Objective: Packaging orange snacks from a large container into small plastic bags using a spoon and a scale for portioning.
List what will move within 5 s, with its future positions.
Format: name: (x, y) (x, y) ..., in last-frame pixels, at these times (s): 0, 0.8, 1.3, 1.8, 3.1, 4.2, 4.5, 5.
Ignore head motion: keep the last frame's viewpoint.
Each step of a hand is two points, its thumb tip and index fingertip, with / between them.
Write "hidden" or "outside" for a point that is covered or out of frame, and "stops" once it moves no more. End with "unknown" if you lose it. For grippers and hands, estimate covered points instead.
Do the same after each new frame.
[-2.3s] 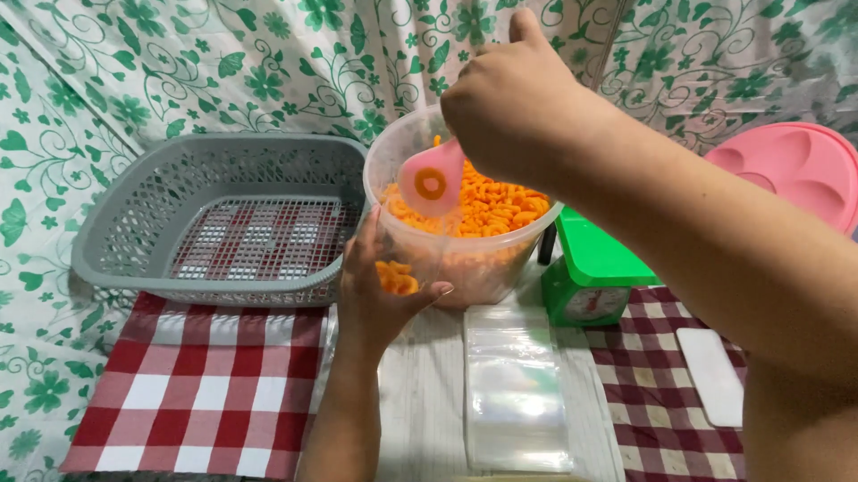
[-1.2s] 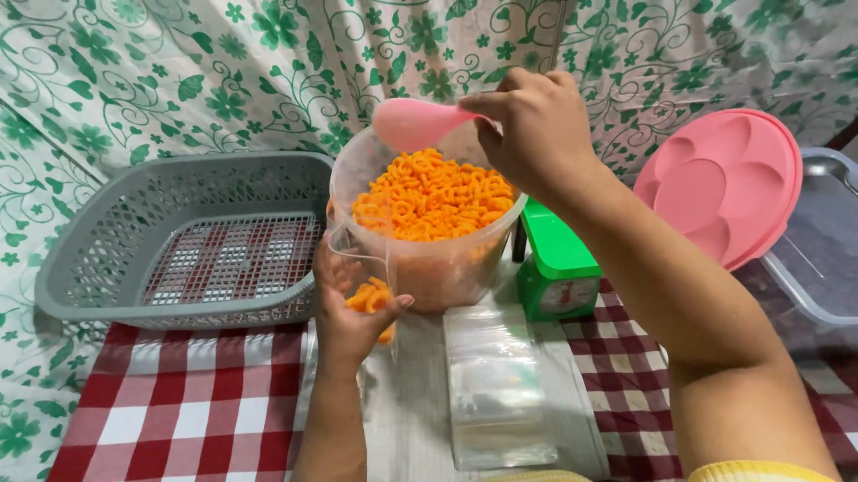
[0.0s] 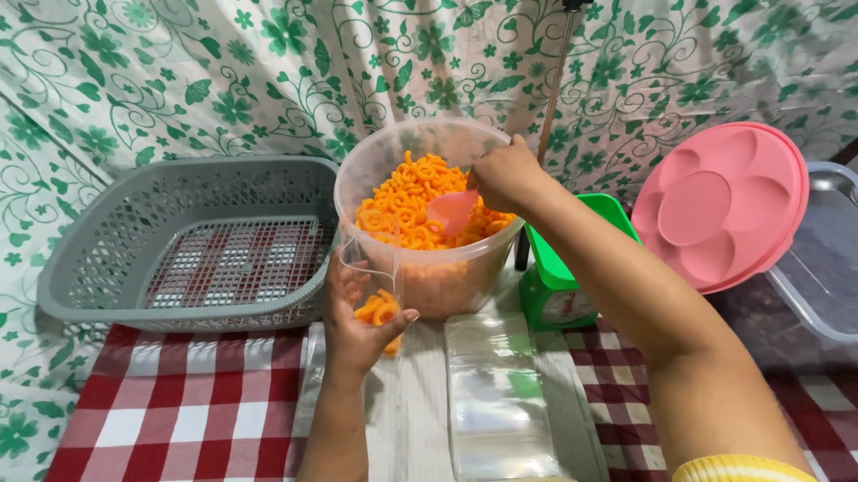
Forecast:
pink plastic spoon: (460, 206) (430, 229) (448, 203) (459, 153) (412, 145) (443, 219) (443, 211) (460, 169)
clear zip bag of orange snacks: (374, 295) (375, 295) (372, 290) (381, 281) (377, 274) (374, 291) (376, 289) (380, 281)
left hand: (417, 315)/(334, 248) (418, 310)/(331, 237) (419, 311)/(333, 234) (426, 303)/(349, 226) (415, 298)/(334, 225) (412, 315)/(333, 240) (413, 312)/(335, 238) (424, 312)/(341, 236)
right hand: (479, 189)/(480, 182) (447, 221)/(438, 218) (467, 195)/(455, 190) (496, 141)/(477, 139) (448, 108)/(428, 109) (460, 209)/(448, 210) (463, 201)/(451, 198) (492, 159)/(476, 156)

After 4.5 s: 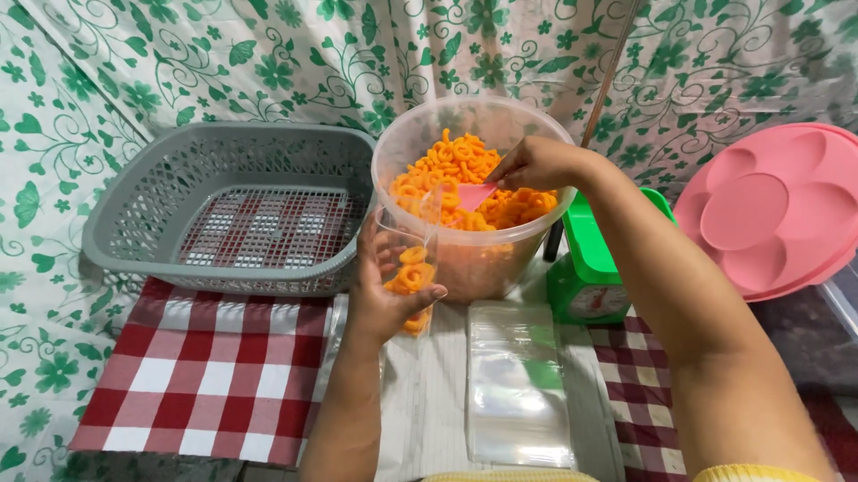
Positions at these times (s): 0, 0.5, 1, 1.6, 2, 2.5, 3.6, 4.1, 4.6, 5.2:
pink plastic spoon: (480, 193) (504, 151) (490, 160) (456, 172) (501, 165) (468, 191) (464, 207) (495, 163) (502, 132) (436, 165)
clear zip bag of orange snacks: (410, 265) (416, 258) (426, 253) (428, 258) (413, 282) (409, 272) (407, 266) (404, 260) (417, 253) (418, 261)
left hand: (447, 291)/(372, 210) (457, 292)/(381, 209) (470, 295)/(397, 212) (465, 297)/(391, 212) (391, 288)/(390, 211) (431, 292)/(372, 218) (443, 289)/(370, 215) (442, 297)/(372, 210) (455, 288)/(391, 199) (457, 294)/(394, 226)
right hand: (502, 184)/(488, 180) (539, 142)/(521, 138) (526, 123)/(506, 140) (516, 133)/(499, 138) (527, 141)/(524, 145) (495, 171)/(492, 171) (489, 196)/(476, 194) (526, 159)/(514, 154) (543, 107)/(527, 109) (499, 120)/(493, 138)

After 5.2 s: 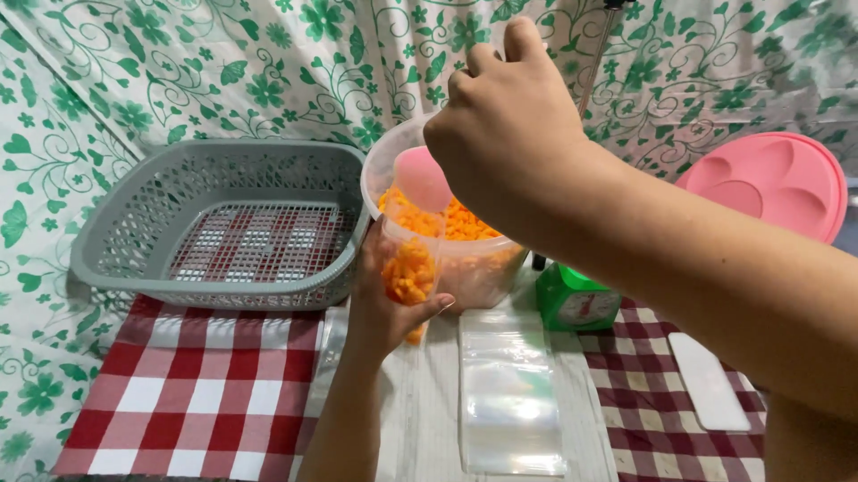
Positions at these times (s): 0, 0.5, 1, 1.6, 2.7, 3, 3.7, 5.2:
pink plastic spoon: (425, 174) (491, 179) (477, 207) (480, 218) (481, 206) (489, 186) (461, 161) (501, 177)
clear zip bag of orange snacks: (410, 268) (397, 294) (395, 290) (398, 286) (409, 279) (408, 271) (410, 269) (426, 291)
left hand: (449, 300)/(386, 235) (400, 316)/(366, 235) (407, 315)/(368, 232) (426, 313)/(366, 233) (448, 311)/(379, 226) (450, 303)/(376, 225) (454, 299)/(378, 221) (432, 356)/(400, 231)
right hand: (484, 131)/(478, 147) (520, 155)/(514, 154) (501, 182)/(491, 188) (504, 202)/(489, 203) (507, 192)/(495, 189) (516, 175)/(506, 173) (496, 131)/(478, 140) (541, 187)/(529, 180)

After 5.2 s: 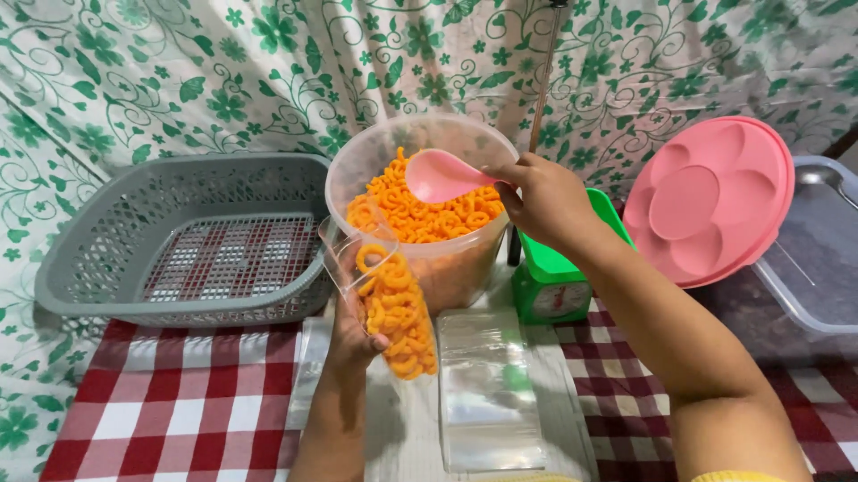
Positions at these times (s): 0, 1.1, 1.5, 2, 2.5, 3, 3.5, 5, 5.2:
pink plastic spoon: (463, 178) (753, 200) (752, 202) (816, 193) (819, 198) (818, 195) (817, 186) (749, 210) (746, 207)
clear zip bag of orange snacks: (387, 297) (640, 181) (618, 186) (628, 197) (614, 201) stops
left hand: (394, 361)/(362, 239) (671, 217)/(642, 124) (639, 227)/(626, 139) (636, 245)/(630, 146) (612, 266)/(583, 167) (563, 290)/(531, 208) (560, 292)/(532, 213) stops
right hand: (502, 186)/(490, 180) (757, 250)/(764, 218) (753, 246)/(762, 218) (810, 244)/(826, 217) (816, 251)/(831, 216) (814, 249)/(831, 215) (811, 244)/(828, 213) (773, 255)/(794, 224) (773, 254)/(791, 223)

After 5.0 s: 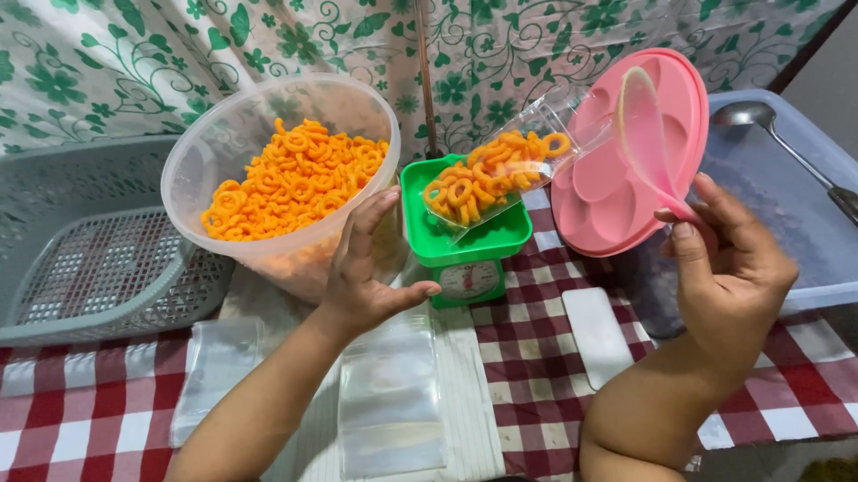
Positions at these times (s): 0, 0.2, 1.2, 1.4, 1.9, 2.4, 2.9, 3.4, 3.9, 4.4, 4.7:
pink plastic spoon: (654, 167) (650, 165) (645, 169) stops
right hand: (681, 221)/(703, 181) (680, 220)/(699, 180) (673, 221)/(689, 187) stops

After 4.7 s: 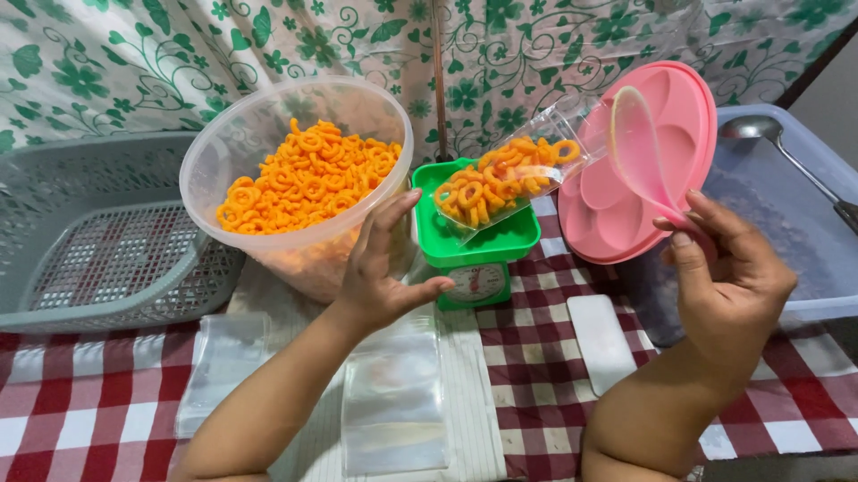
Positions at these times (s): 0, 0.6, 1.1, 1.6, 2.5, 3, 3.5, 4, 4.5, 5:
pink plastic spoon: (649, 178) (645, 178) (640, 176) (697, 169) (301, 149) (324, 204) (313, 208) (285, 214) stops
clear zip bag of orange snacks: (515, 173) (531, 164) (525, 150) (400, 127) (182, 364) (190, 358) (187, 356) (187, 357) (272, 358) (372, 329)
left hand: (450, 283)/(415, 197) (518, 230)/(519, 122) (513, 193)/(502, 111) (408, 201)/(348, 106) (219, 408)/(184, 344) (215, 420)/(186, 359) (212, 416)/(185, 352) (212, 416)/(191, 356) (280, 400)/(305, 314) (353, 318)/(356, 291)
right hand: (682, 230)/(696, 198) (673, 229)/(690, 195) (669, 227)/(685, 192) (706, 220)/(730, 185) (365, 166)/(351, 158) (351, 185)/(351, 187) (332, 191)/(332, 175) (288, 211)/(288, 178) (304, 339)/(314, 243) (390, 309)/(396, 291)

